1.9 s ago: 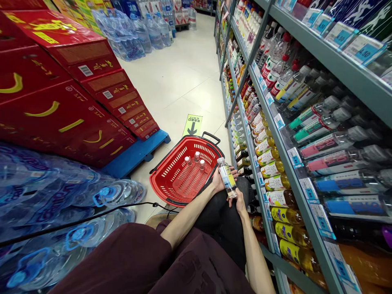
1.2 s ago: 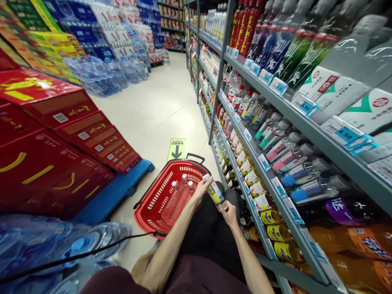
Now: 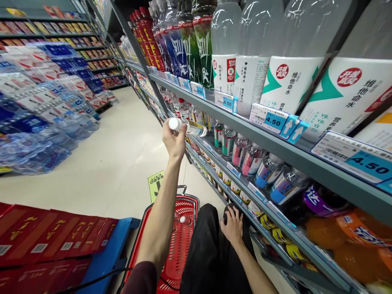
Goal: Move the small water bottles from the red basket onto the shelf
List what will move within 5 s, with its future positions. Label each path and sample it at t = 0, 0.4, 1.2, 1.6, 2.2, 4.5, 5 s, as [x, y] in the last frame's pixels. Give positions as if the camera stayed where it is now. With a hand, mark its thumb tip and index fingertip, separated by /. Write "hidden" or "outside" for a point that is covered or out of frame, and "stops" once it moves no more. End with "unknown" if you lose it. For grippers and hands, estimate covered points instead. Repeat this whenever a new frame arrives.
small bottle with yellow label: [190, 128] [202, 127] [204, 128] [204, 125] [204, 123] hidden hidden
left hand: [186, 123]/[177, 119] [202, 117]/[196, 111] [210, 128]/[205, 110] [207, 125]/[204, 109] [207, 122]/[202, 106] [184, 214]/[186, 209] unknown

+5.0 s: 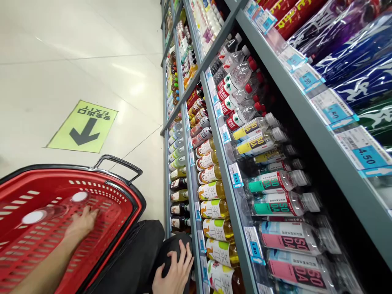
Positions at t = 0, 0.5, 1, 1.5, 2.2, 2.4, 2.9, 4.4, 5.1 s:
small bottle with green label: hidden hidden hidden outside outside outside [156, 277] outside outside
right hand: [167, 267]/[165, 257] [166, 268]/[164, 255] [166, 271]/[166, 256] [157, 282]/[162, 263] outside/[162, 283] outside/[157, 292] outside/[160, 292] outside outside

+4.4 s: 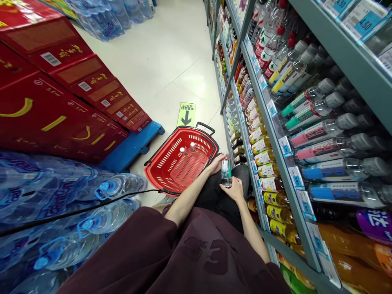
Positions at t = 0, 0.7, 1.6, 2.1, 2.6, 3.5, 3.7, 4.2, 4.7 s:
small bottle with green label: [226, 171] [227, 171] [228, 172] [226, 171] [230, 170] [237, 153] [258, 117] [294, 77] [292, 86]
left hand: [227, 155]/[228, 155] [225, 155]/[228, 158] [228, 157]/[229, 159] [227, 157]/[225, 155] [227, 156]/[224, 154] [242, 151]/[239, 150] [256, 113]/[253, 105] [300, 69]/[315, 56] [308, 78]/[313, 75]
right hand: [221, 184]/[228, 183] [227, 185]/[226, 185] [226, 187]/[229, 181] [227, 183]/[231, 175] [236, 180]/[237, 173] [232, 176]/[235, 168] [231, 176]/[231, 170] stops

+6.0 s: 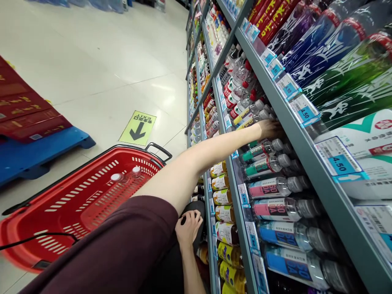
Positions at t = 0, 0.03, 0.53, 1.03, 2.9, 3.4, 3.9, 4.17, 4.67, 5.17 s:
small bottle with green label: [137, 176] [137, 176] [137, 176] [137, 176] hidden hidden [133, 231] [158, 250] [178, 261] [179, 263]
left hand: [271, 134]/[276, 135] [270, 134]/[276, 135] [173, 183]/[177, 182] [119, 245]/[115, 241] unknown
right hand: [184, 219]/[182, 218] [185, 219]/[182, 218] [186, 219]/[183, 219] [190, 214]/[189, 218] [190, 207]/[188, 206] [185, 211]/[182, 210] [152, 247]/[164, 226] [143, 268]/[164, 233] [154, 293]/[166, 262] outside/[169, 265]

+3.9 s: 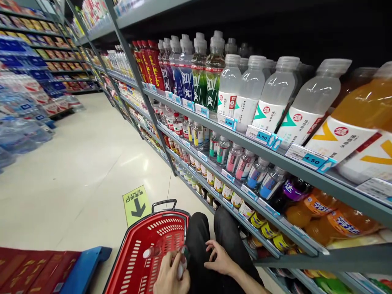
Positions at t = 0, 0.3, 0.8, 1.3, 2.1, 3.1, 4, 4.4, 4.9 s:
small bottle with green label: [182, 263] [210, 259] [224, 251] [222, 251] [216, 238] [225, 226] [221, 221] [224, 229] [229, 230]
left hand: [178, 266]/[183, 255] [204, 266]/[209, 258] [222, 245]/[226, 228] [220, 249]/[217, 227] [200, 235]/[199, 208] [226, 242]/[214, 212] [223, 227]/[207, 202] [216, 224]/[207, 202] [214, 218]/[207, 202]
right hand: [207, 264]/[205, 244] [207, 277]/[205, 247] [219, 278]/[218, 260] [220, 281]/[218, 257] [229, 246]/[213, 249] [226, 258]/[220, 233] [214, 255]/[223, 221] [230, 259]/[220, 242] [245, 243]/[222, 250]

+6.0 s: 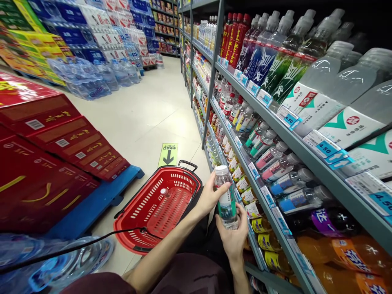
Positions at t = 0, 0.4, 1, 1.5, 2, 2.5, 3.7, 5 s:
small bottle with green label: [226, 198] [231, 202] [231, 214] [222, 214] [219, 216] [218, 200] [231, 128] [248, 130]
left hand: [230, 182]/[227, 174] [233, 191]/[228, 180] [232, 216]/[225, 193] [217, 224]/[219, 191] [221, 218]/[224, 194] [222, 198]/[218, 188] [238, 129]/[227, 120] [246, 137]/[245, 126]
right hand: [219, 215]/[234, 203] [235, 212]/[245, 212] [238, 219]/[253, 226] [219, 231]/[240, 220] [217, 235]/[229, 219] unknown

